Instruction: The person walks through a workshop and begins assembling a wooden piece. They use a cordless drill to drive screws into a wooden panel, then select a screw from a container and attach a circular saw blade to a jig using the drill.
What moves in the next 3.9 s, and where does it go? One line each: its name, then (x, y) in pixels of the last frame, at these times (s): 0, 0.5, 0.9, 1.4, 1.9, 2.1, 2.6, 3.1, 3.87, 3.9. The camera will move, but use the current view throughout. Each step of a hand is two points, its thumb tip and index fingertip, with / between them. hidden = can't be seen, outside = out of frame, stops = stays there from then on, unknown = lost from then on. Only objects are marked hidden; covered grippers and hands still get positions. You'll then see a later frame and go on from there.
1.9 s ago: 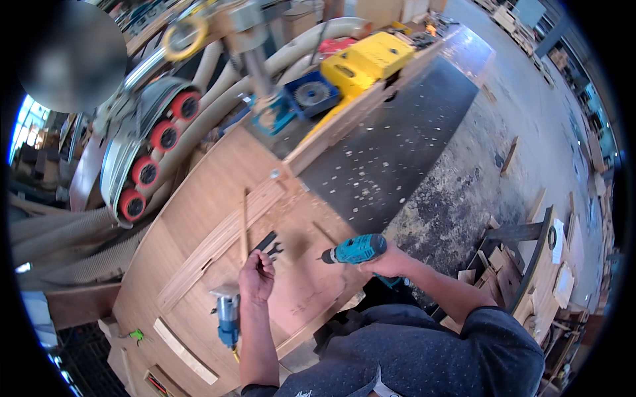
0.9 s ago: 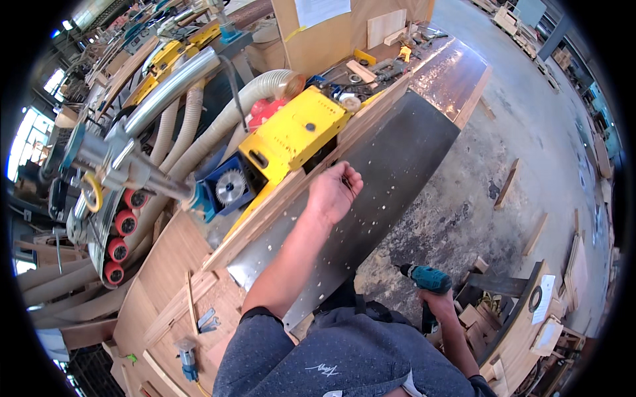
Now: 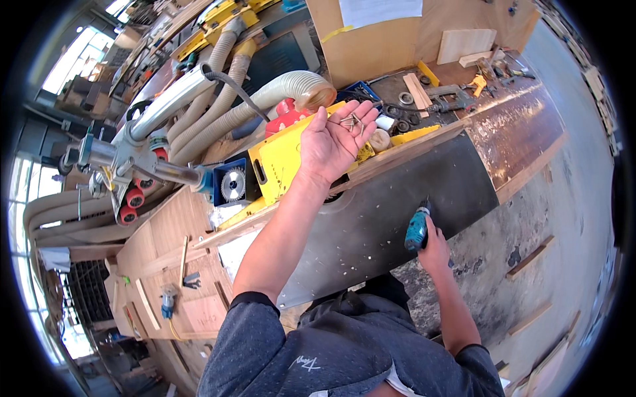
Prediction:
teal cordless drill: (417, 229) (409, 204) (407, 211) (410, 219) stops
handful of screws: (351, 123) (348, 124) (320, 105) (335, 84) (331, 75) (334, 75) (340, 79) (341, 78) hidden hidden
left hand: (320, 105)/(359, 102) (331, 109)/(352, 107) (315, 96)/(322, 90) (329, 72)/(339, 75) (323, 59)/(335, 67) (326, 59)/(339, 68) (332, 61)/(343, 70) (333, 60)/(345, 70) (328, 57)/(344, 70) (328, 57)/(343, 70)
right hand: (422, 248)/(430, 216) (418, 225)/(421, 193) (417, 228)/(422, 194) (418, 234)/(423, 203) stops

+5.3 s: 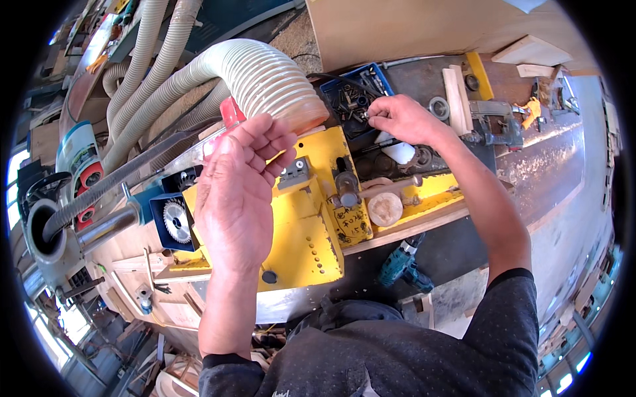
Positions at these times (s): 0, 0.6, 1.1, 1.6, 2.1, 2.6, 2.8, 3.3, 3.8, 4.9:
left hand: (217, 143)/(265, 118) (314, 222)/(312, 204) (318, 235)/(313, 216) (323, 236)/(316, 214) (323, 234)/(316, 213) (328, 233)/(320, 211) (328, 233)/(321, 211) (329, 232)/(322, 210) (332, 232)/(325, 210) (334, 232)/(328, 210)
right hand: (373, 121)/(373, 118) (368, 108)/(367, 106) (381, 131)/(379, 132) (401, 122)/(382, 109) (401, 129)/(385, 115) (405, 135)/(386, 119) (412, 126)/(395, 102) (391, 131)/(375, 108) (384, 136)/(367, 122) (380, 144)/(366, 133)

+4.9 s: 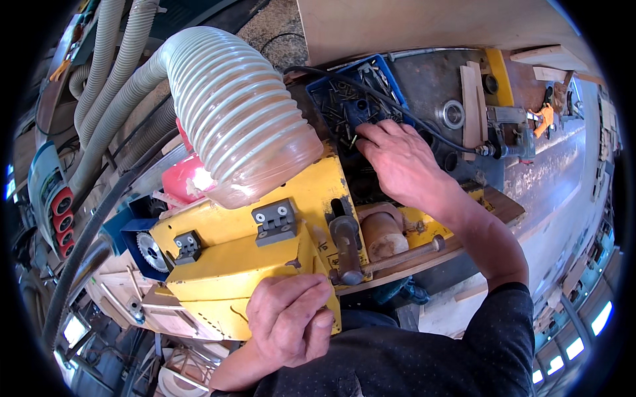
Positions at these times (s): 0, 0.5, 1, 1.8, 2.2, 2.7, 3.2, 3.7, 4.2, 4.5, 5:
right hand: (382, 159)/(365, 143) (379, 153)/(357, 138) (379, 154)/(360, 141) (362, 159)/(357, 150) (363, 160)/(353, 149) (354, 137)/(350, 126) (355, 146)/(349, 136) (362, 136)/(355, 125) (363, 139)/(344, 122) (364, 129)/(348, 107) (352, 139)/(335, 118)

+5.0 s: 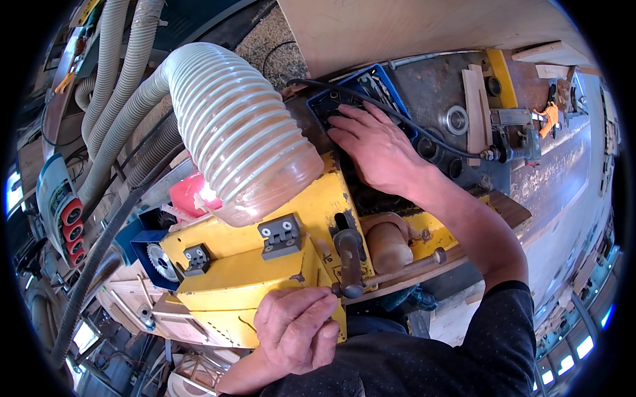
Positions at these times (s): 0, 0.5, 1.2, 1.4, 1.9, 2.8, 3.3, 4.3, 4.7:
flat gray metal strip: hidden (371, 88) hidden hidden hidden (355, 94) stops
right hand: (355, 150)/(337, 130) (355, 138)/(349, 110) (353, 137)/(365, 105) (353, 133)/(364, 110) (349, 135)/(346, 103) (388, 159)/(383, 144) (395, 182)/(388, 165) (427, 147)/(411, 131) (403, 126)/(396, 119)

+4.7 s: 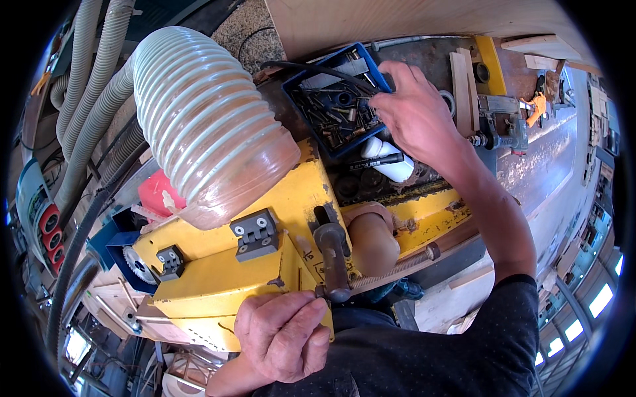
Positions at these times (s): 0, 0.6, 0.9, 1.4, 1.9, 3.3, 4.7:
teal cordless drill: (388, 290) (388, 290) (388, 290) (388, 290) (388, 290) (388, 290) (386, 275)
single screw: hidden hidden (389, 101) (402, 347) (399, 348) hidden (340, 343)
left hand: (329, 323)/(320, 302) (332, 321)/(323, 301) (329, 319)/(320, 299) (386, 360)/(386, 357) (393, 360)/(391, 355) (366, 307)/(363, 320) (340, 348)/(344, 345)
right hand: (386, 111)/(379, 102) (382, 103)/(372, 99) (396, 98)/(389, 93) (418, 345)/(413, 340) (407, 342)/(404, 338) (385, 107)/(387, 93) (392, 280)/(405, 255)

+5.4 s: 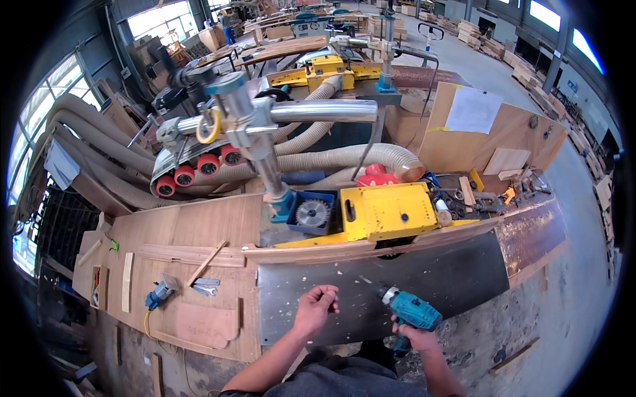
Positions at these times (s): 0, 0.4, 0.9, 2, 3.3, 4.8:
teal cordless drill: (410, 310) (332, 330) (327, 313) (309, 270) (345, 243) (295, 245)
single screw: (335, 295) (274, 305) (263, 290) (269, 254) hidden (222, 228)
blue bin holding a circular saw blade: (312, 212) (312, 212) (312, 212) (312, 212) (315, 227) (245, 222)
left hand: (331, 290)/(336, 293) (265, 299)/(272, 304) (254, 284)/(262, 289) (265, 245)/(269, 251) (293, 236)/(300, 229) (222, 222)/(233, 217)
right hand: (398, 329)/(397, 315) (329, 346)/(325, 332) (328, 332)/(322, 316) (312, 295)/(312, 285) (345, 275)/(346, 259) (308, 276)/(301, 266)

